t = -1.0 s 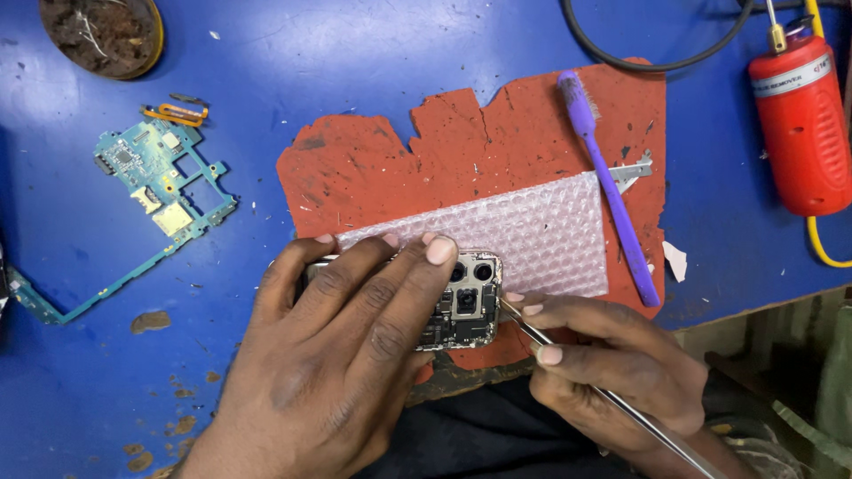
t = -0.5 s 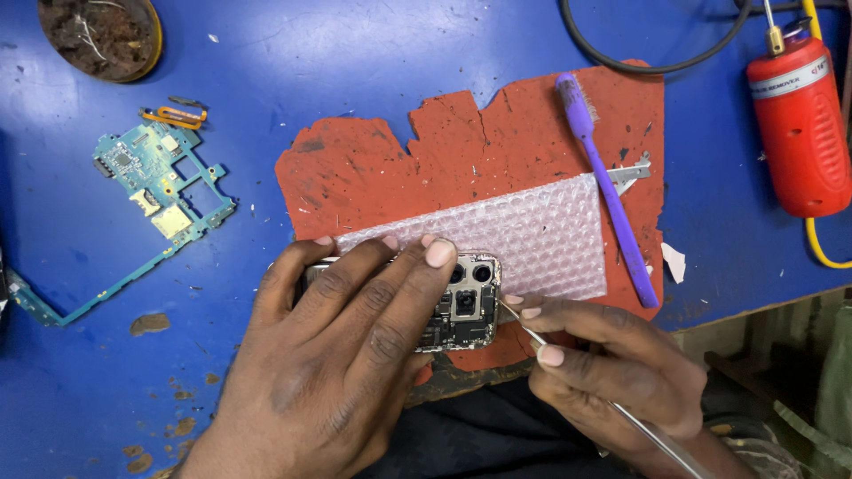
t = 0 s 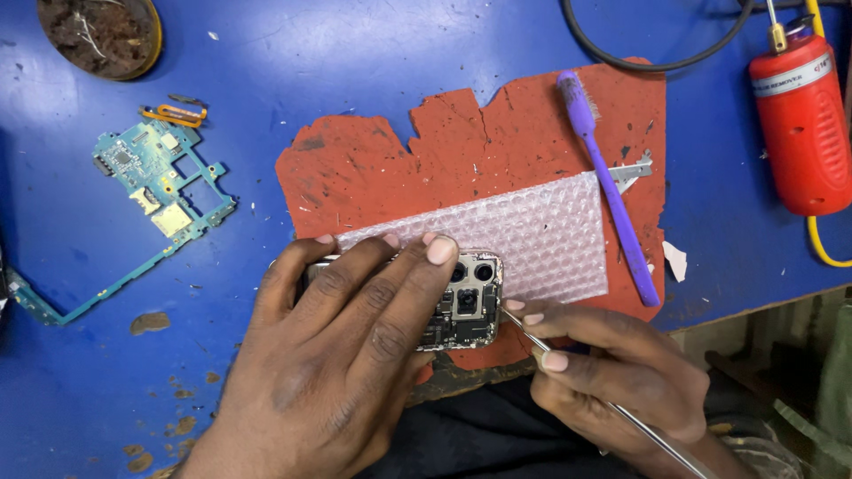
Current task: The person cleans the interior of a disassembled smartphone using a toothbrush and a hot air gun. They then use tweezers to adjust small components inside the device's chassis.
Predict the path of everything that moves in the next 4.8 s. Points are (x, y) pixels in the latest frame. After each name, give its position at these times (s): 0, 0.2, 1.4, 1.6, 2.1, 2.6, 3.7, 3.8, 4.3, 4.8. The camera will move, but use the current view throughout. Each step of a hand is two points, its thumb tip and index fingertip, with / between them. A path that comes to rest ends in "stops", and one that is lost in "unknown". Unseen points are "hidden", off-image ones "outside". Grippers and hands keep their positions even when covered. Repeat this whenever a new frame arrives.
metal tweezers: (622, 412) (622, 411) (647, 353) (646, 349) (650, 343) (646, 359) (633, 379) (630, 385) (603, 412) (626, 396)
left hand: (419, 362)/(433, 245) (420, 359)/(435, 244) (423, 356)/(437, 229) stops
right hand: (530, 344)/(554, 336) (525, 346)/(552, 338) (544, 318)/(568, 312) (543, 321)/(567, 312) (555, 326)/(568, 309) (540, 320)/(566, 320) (533, 326)/(556, 326) (531, 326)/(556, 327) (511, 355)/(536, 337) (529, 322)/(551, 332)

